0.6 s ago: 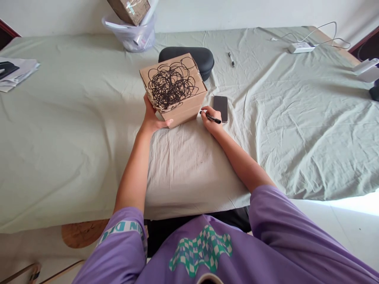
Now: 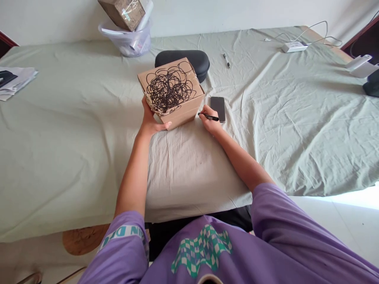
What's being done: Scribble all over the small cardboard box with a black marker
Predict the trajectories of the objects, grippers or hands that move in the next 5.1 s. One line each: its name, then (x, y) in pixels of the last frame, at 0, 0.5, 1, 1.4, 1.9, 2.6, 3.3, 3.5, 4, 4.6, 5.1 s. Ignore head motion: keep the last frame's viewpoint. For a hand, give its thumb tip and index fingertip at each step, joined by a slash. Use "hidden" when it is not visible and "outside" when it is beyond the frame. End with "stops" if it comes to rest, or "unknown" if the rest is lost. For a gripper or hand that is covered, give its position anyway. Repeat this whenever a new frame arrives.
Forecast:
small scribbled cardboard box: (172, 93) (171, 93) (180, 96) (185, 97) (184, 97) (184, 97) (184, 96) (178, 96) (166, 95) (172, 89) (172, 89)
black marker: (210, 117) (214, 113) (248, 91) (237, 103) (241, 103) (247, 98) (241, 103) (246, 103) (204, 116) (216, 106) (223, 111)
black marker cap: hidden (201, 117) (201, 117) (201, 117) (201, 117) (201, 117) (201, 117) (201, 117) (199, 114) (195, 95) (167, 103)
left hand: (172, 128)/(154, 94) (172, 129)/(153, 94) (177, 132)/(157, 96) (180, 132)/(160, 98) stops
right hand: (201, 116)/(199, 116) (200, 110)/(198, 109) (217, 86)/(221, 93) (212, 91)/(219, 99) (217, 92)/(220, 101) (223, 87)/(226, 98) (214, 96)/(218, 108) (234, 84)/(231, 87) (198, 116)/(196, 108) (200, 103)/(202, 91) (212, 99)/(197, 99)

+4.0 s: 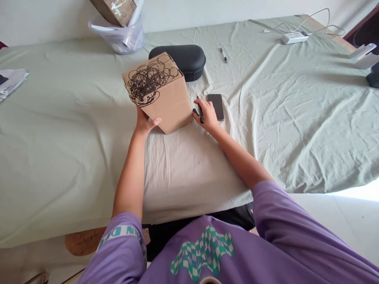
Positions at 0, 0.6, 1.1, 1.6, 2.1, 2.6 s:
black marker: (201, 114) (212, 104) (218, 110) (216, 113) (215, 108) (200, 111)
black marker cap: (195, 112) (188, 93) (159, 102) (173, 109) (185, 114) (201, 121)
left hand: (161, 123)/(148, 95) (147, 112)/(130, 84) (150, 93)/(156, 104) (167, 104)/(169, 110) (191, 121)/(187, 115) (157, 121)/(135, 87)
right hand: (194, 114)/(193, 106) (194, 101)/(196, 88) (205, 98)/(189, 97) (201, 103)/(191, 103) (198, 100)/(193, 105) (207, 113)/(197, 108)

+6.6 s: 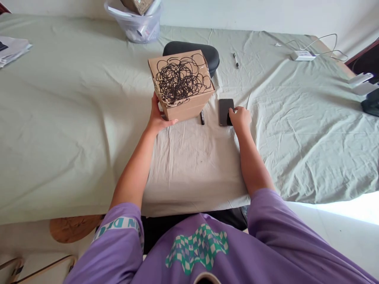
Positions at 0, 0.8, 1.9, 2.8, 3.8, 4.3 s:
small scribbled cardboard box: (181, 84) (180, 83) (180, 84) (174, 80) (177, 76) (183, 77)
black marker: (202, 116) (207, 113) (210, 107) (203, 109) hidden hidden
left hand: (177, 121)/(158, 93) (177, 122)/(158, 91) (177, 122)/(158, 91) (172, 120)/(153, 89) (110, 89)/(95, 23) (139, 80)/(127, 31)
right hand: (231, 109)/(232, 110) (206, 116)/(202, 111) (207, 109)/(205, 108) (209, 116)/(209, 108) (217, 131)/(258, 46) (220, 118)/(241, 59)

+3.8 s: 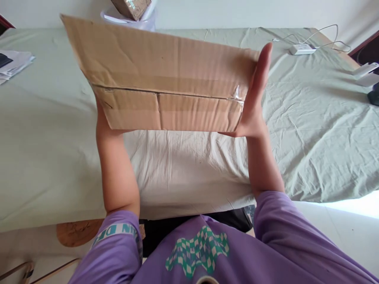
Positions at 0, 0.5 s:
left hand: (104, 95)/(87, 32) (130, 84)/(118, 37)
right hand: (212, 132)/(249, 43) (215, 118)/(233, 57)

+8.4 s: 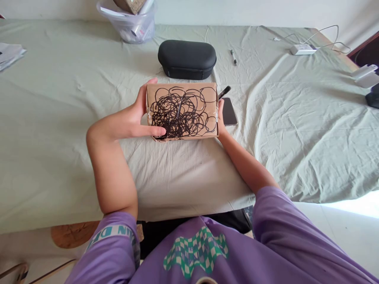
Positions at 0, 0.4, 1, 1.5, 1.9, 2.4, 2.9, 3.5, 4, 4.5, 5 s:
small scribbled cardboard box: (182, 111) (189, 120) (200, 116) (212, 115) (209, 122) (211, 123) (206, 111) (163, 92) (172, 94) stops
black marker: (223, 93) (302, 72) (255, 80) (279, 92) (253, 130) (259, 133) (219, 117) (205, 112) (240, 87) (237, 106) (240, 111)
black marker cap: hidden hidden hidden hidden hidden hidden hidden (203, 108) (219, 86) (185, 108) (186, 110)
left hand: (163, 135)/(155, 79) (166, 153)/(163, 79) (180, 153)/(167, 70) (191, 152)/(189, 78) (195, 158)/(197, 89) (198, 160)/(200, 90) (177, 153)/(173, 72) (144, 120)/(127, 62) (141, 102)/(112, 52) (190, 115)/(191, 105) (191, 118)/(190, 107)
right hand: (214, 104)/(205, 97) (265, 82)/(266, 61) (234, 71)/(231, 73) (272, 71)/(254, 72) (223, 116)/(215, 116) (224, 123)/(224, 125) unknown

